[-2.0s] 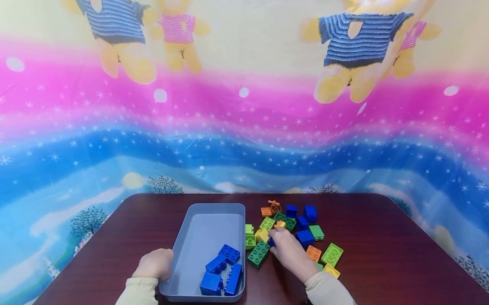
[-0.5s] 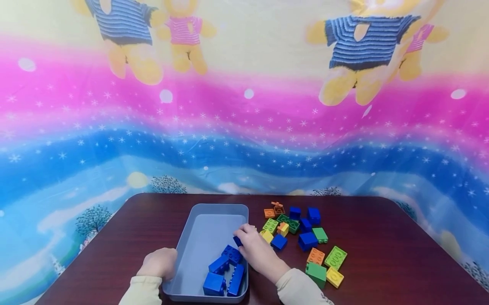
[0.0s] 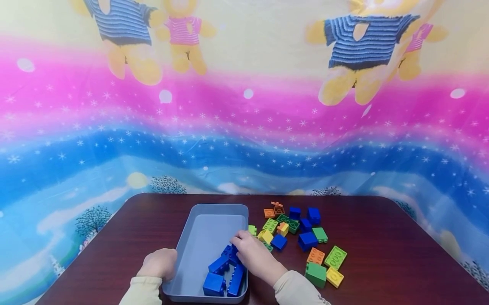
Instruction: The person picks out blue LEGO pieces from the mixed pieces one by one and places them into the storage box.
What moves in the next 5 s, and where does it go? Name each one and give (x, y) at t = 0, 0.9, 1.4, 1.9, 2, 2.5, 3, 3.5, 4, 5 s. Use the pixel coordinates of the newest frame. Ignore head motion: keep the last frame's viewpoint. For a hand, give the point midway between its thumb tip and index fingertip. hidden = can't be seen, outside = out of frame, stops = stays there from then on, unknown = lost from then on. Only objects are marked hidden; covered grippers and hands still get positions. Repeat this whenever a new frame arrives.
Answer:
large blue brick: (308, 241) (308, 241) (308, 241) (308, 241) (308, 241) (308, 241) (308, 241) (304, 241) (302, 243) (297, 240)
right hand: (235, 249) (234, 253) (237, 248) (247, 246) (248, 247) (264, 242) (301, 240) (304, 243) (305, 243) (298, 239)

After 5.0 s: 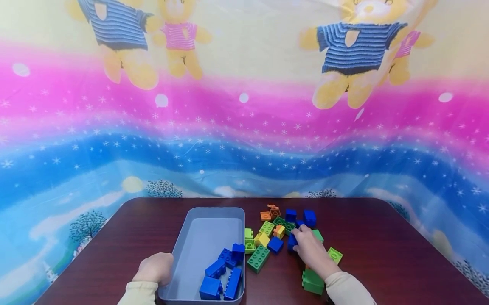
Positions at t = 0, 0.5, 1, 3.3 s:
large blue brick: (293, 241) (288, 239) (284, 240) (228, 240)
right hand: (294, 241) (289, 240) (284, 240) (228, 241)

